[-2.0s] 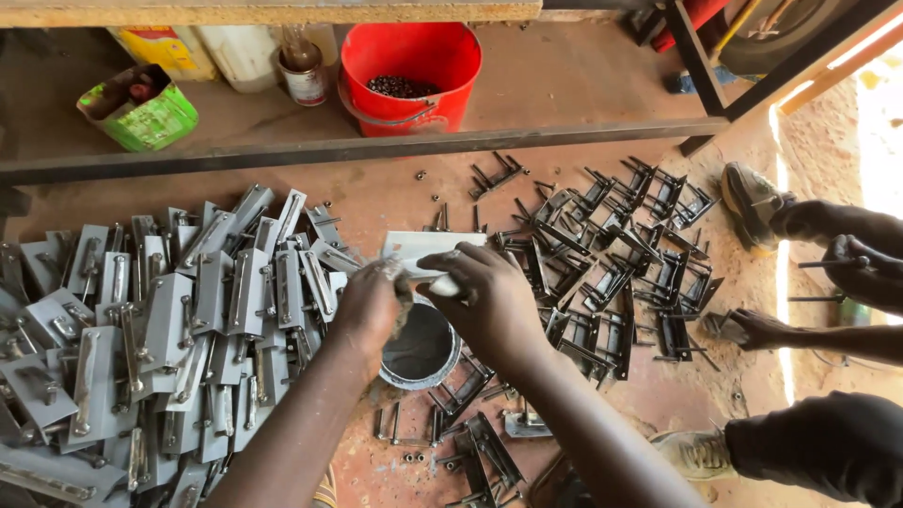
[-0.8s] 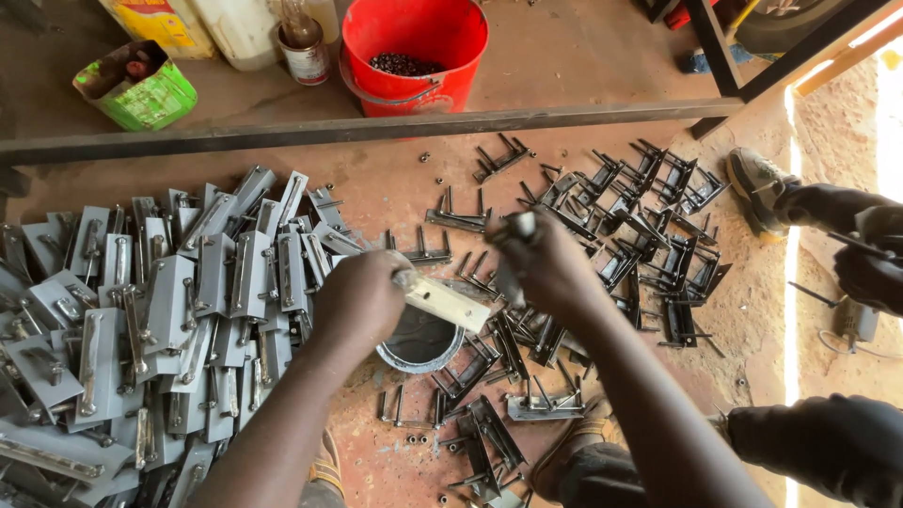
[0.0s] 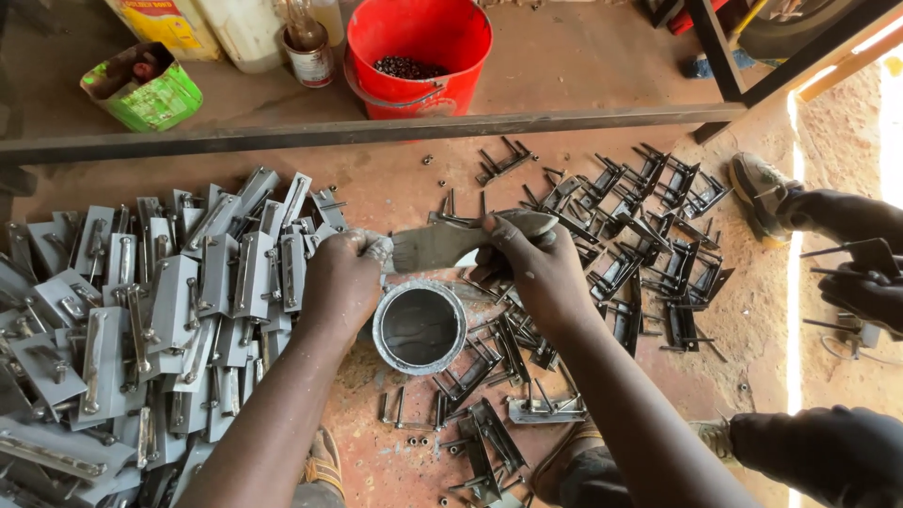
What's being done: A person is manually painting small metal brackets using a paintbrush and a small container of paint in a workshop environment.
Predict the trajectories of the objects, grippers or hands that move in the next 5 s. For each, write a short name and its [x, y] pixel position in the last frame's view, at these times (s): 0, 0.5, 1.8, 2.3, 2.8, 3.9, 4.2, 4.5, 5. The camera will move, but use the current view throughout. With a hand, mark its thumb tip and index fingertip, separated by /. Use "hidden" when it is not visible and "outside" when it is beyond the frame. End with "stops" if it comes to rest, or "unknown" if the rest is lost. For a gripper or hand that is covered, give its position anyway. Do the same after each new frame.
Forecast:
grey metal angle bracket with two holes: [426, 257] [411, 217] [417, 178] [440, 195] [417, 229] [448, 257] [451, 266] [444, 269] [450, 262]
paintbrush coated in grey paint: [473, 240] [555, 177] [475, 419] [480, 427] [586, 279] [520, 284] [522, 283] [519, 285] [500, 288]
square metal U-bolt: [415, 425] [415, 425] [403, 410] [407, 404] [489, 252] [442, 273] [451, 278] stops
left hand: [386, 246]/[391, 246] [353, 230]/[358, 237] [376, 233]/[390, 216] [395, 240]/[406, 221] [372, 219]/[376, 212] [407, 243]/[407, 233] [416, 249]/[414, 241] [415, 251]/[415, 240] [417, 255]/[425, 244]
right hand: [483, 219]/[477, 235] [569, 180]/[554, 176] [415, 419]/[422, 405] [419, 413]/[418, 411] [546, 275]/[542, 271] [486, 284]/[488, 275] [487, 289]/[488, 279] [480, 294]/[485, 287] [464, 296]/[472, 284]

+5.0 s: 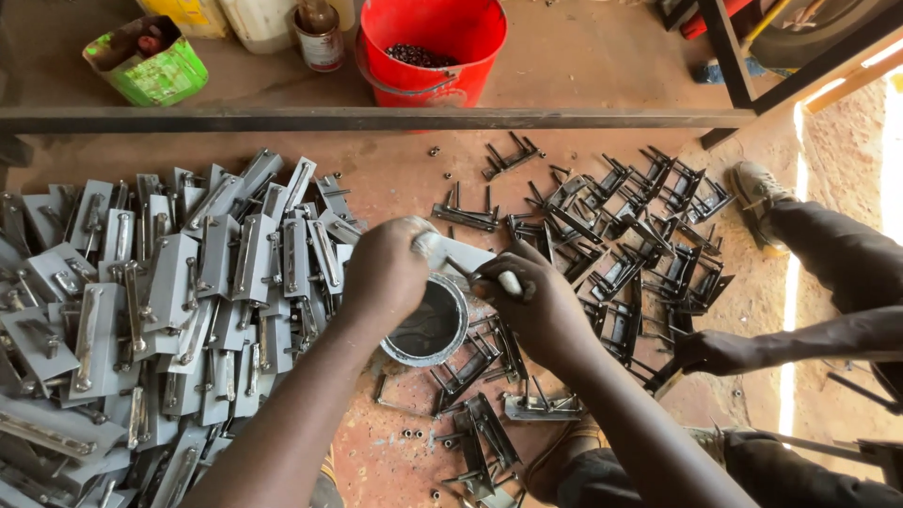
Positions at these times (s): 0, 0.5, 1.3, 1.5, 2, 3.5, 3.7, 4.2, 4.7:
grey metal angle bracket with two holes: [460, 257] [469, 267] [488, 287] [491, 266] [467, 255] [375, 275] [378, 289] [396, 334] [404, 342]
paintbrush coated in grey paint: [511, 285] [546, 262] [534, 310] [537, 333] [504, 343] [451, 305] [469, 303] [530, 270] [490, 278]
square metal U-bolt: [468, 272] [491, 273] [489, 288] [494, 269] hidden hidden hidden hidden hidden
left hand: [427, 249]/[435, 239] [450, 253]/[461, 249] [455, 255]/[464, 240] [445, 305]/[434, 309] [475, 258]/[460, 292] [365, 276]/[336, 294] [360, 285]/[333, 300] [391, 313]/[340, 324] [399, 325]/[354, 340]
right hand: [473, 292]/[482, 280] [504, 291]/[521, 248] [498, 304]/[501, 312] [504, 277]/[507, 293] [462, 283]/[463, 294] [441, 305]/[444, 303] [472, 309]/[471, 300] [552, 250]/[544, 258] [507, 265]/[504, 265]

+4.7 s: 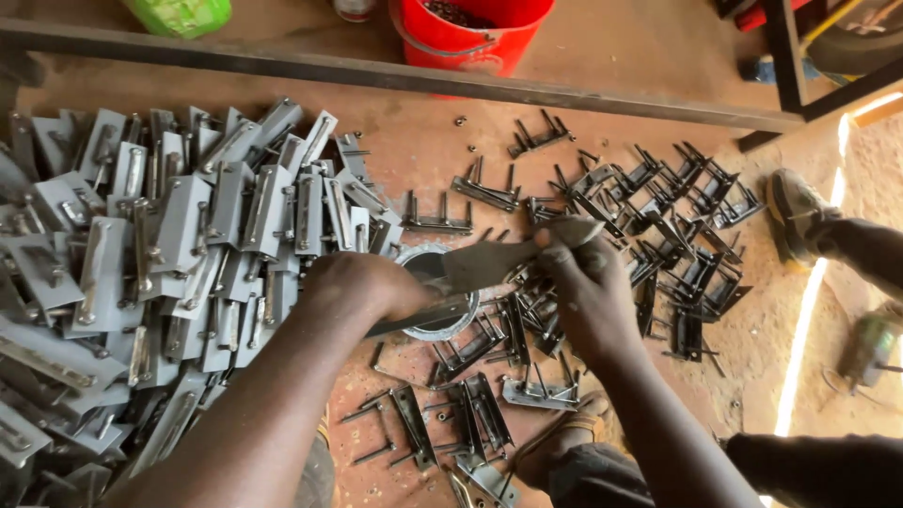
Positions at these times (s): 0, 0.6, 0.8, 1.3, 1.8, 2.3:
grey metal angle bracket with two holes: [420, 310] [414, 296] [423, 303] [419, 291] [432, 181] [438, 152]
paintbrush coated in grey paint: [519, 254] [524, 242] [488, 254] [501, 250] [608, 214] [599, 227]
square metal U-bolt: hidden hidden hidden hidden [445, 164] [455, 142]
left hand: [419, 292]/[368, 302] [414, 292]/[358, 290] [420, 297]/[366, 293] [411, 291]/[376, 290] [414, 212]/[377, 163] [447, 211]/[394, 117]
right hand: [540, 243]/[534, 242] [534, 240]/[529, 234] [518, 249]/[512, 244] [541, 242]/[534, 234] [636, 199]/[626, 221] [626, 218]/[636, 236]

